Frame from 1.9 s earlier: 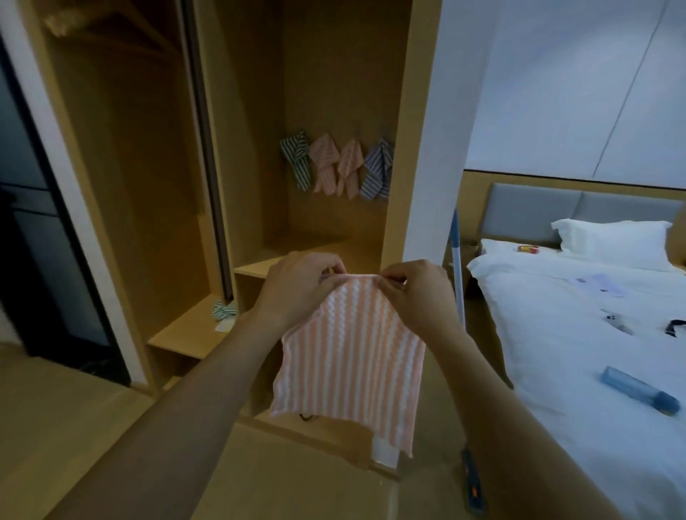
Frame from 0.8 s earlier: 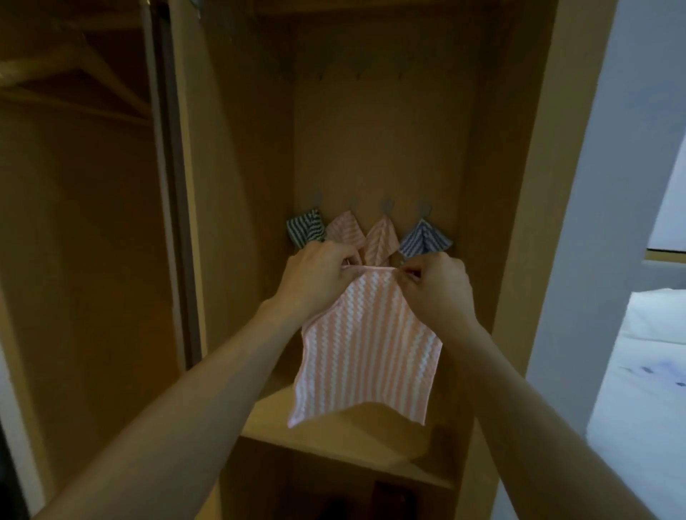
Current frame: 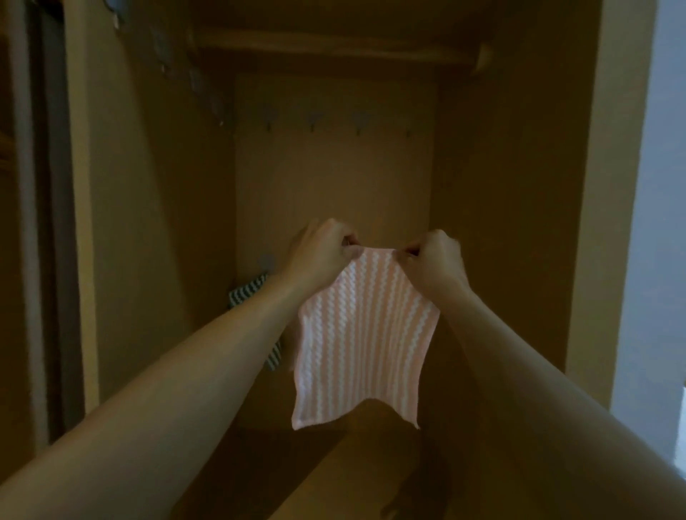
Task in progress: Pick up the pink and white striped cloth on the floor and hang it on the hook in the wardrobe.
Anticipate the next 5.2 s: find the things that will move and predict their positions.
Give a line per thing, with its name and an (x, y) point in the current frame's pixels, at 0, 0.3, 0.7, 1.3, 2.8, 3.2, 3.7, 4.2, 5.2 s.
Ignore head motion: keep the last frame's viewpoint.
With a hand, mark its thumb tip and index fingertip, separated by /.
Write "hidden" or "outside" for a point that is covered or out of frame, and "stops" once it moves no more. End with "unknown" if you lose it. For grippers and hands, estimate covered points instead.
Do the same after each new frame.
pink and white striped cloth: (361, 332) (367, 278) (386, 245) (395, 195) (406, 179) (404, 178) (404, 178) (404, 178) hidden
left hand: (362, 246)/(359, 251) (366, 205)/(366, 206) (373, 183)/(384, 184) (390, 139)/(402, 135) (394, 172)/(390, 156) (381, 191)/(376, 177) (364, 241)/(358, 223) (373, 406)/(364, 368) unknown
right hand: (401, 251)/(398, 264) (405, 206)/(403, 215) (414, 178)/(420, 176) (430, 140)/(435, 140) (407, 162)/(415, 155) (401, 191)/(411, 182) (393, 237)/(406, 221) (400, 420)/(400, 395) unknown

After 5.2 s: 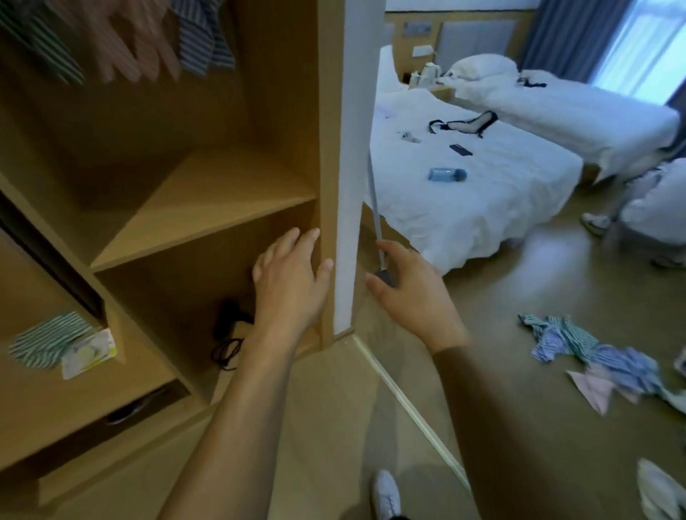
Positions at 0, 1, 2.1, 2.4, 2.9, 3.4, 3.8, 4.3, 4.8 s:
pink and white striped cloth: (593, 388) (593, 388) (593, 388) (593, 388) (593, 388) (593, 388) (596, 391) (603, 393) (654, 344)
left hand: (328, 255)/(313, 222) outside outside outside outside (652, 337)/(647, 331) (600, 375)/(599, 370) (614, 373)/(614, 372) (681, 322)/(682, 321)
right hand: (364, 271)/(376, 235) outside outside outside outside outside (620, 376)/(618, 375) (636, 378)/(631, 371) (678, 328)/(679, 328)

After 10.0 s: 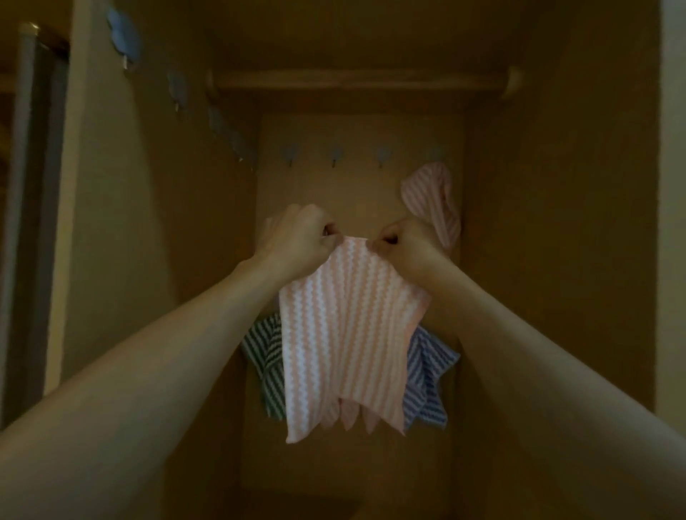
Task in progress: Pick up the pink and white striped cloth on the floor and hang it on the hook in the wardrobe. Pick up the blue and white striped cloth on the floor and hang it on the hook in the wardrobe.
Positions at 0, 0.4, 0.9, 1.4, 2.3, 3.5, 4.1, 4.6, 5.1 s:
pink and white striped cloth: (346, 327) (355, 285) (372, 249) (380, 221) (380, 213) (377, 224) (377, 224) hidden hidden
left hand: (341, 231)/(334, 238) (347, 210)/(345, 217) (361, 181)/(358, 188) (370, 157)/(364, 159) (355, 177)/(361, 175) (359, 300)/(353, 275) outside/(363, 491) unknown
right hand: (370, 240)/(376, 257) (375, 215)/(373, 220) (386, 183)/(388, 184) (397, 159)/(401, 159) (400, 169)/(399, 178) (383, 298)/(391, 268) outside unknown

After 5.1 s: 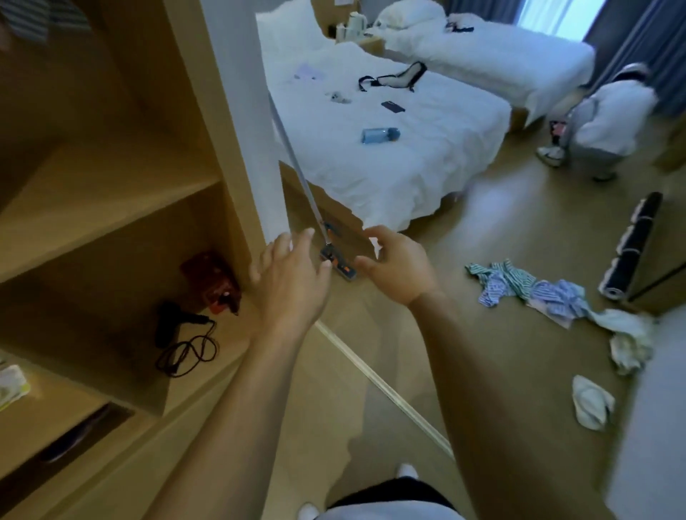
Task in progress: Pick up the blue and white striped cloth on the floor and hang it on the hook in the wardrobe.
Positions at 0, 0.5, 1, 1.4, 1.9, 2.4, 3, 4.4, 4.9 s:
blue and white striped cloth: (493, 288) (493, 288) (493, 288) (493, 288) (493, 288) (493, 288) (493, 288) (541, 199) (585, 110)
left hand: (326, 256)/(309, 224) (526, 263)/(511, 231) (661, 282)/(647, 254) (659, 248)/(651, 231) (640, 222)/(633, 211) (589, 212)/(577, 206) (531, 253)/(520, 251) (556, 175)/(553, 176) (600, 68)/(594, 72)
right hand: (357, 256)/(363, 230) (559, 278)/(567, 259) outside outside outside (644, 211)/(643, 210) (558, 245)/(555, 246) (558, 183)/(562, 181) (612, 71)/(615, 73)

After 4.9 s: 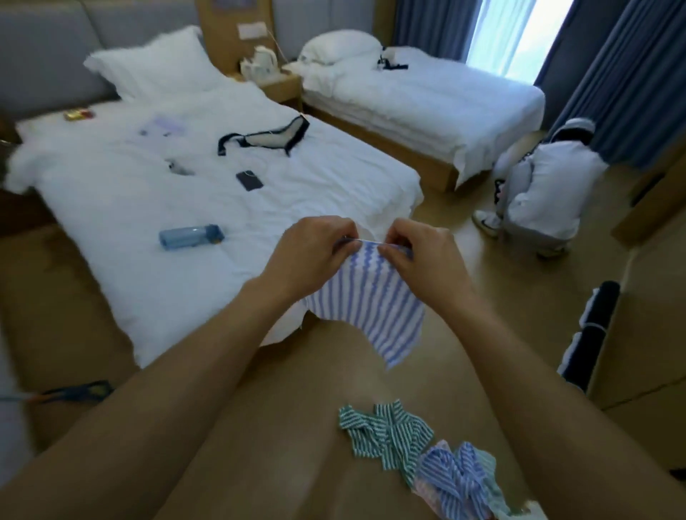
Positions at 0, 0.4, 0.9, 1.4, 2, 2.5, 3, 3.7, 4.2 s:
blue and white striped cloth: (368, 298) (244, 304) hidden hidden hidden hidden hidden hidden hidden
left hand: (356, 240)/(348, 244) (202, 196)/(191, 206) unknown
right hand: (381, 246)/(390, 250) (243, 197)/(256, 199) unknown

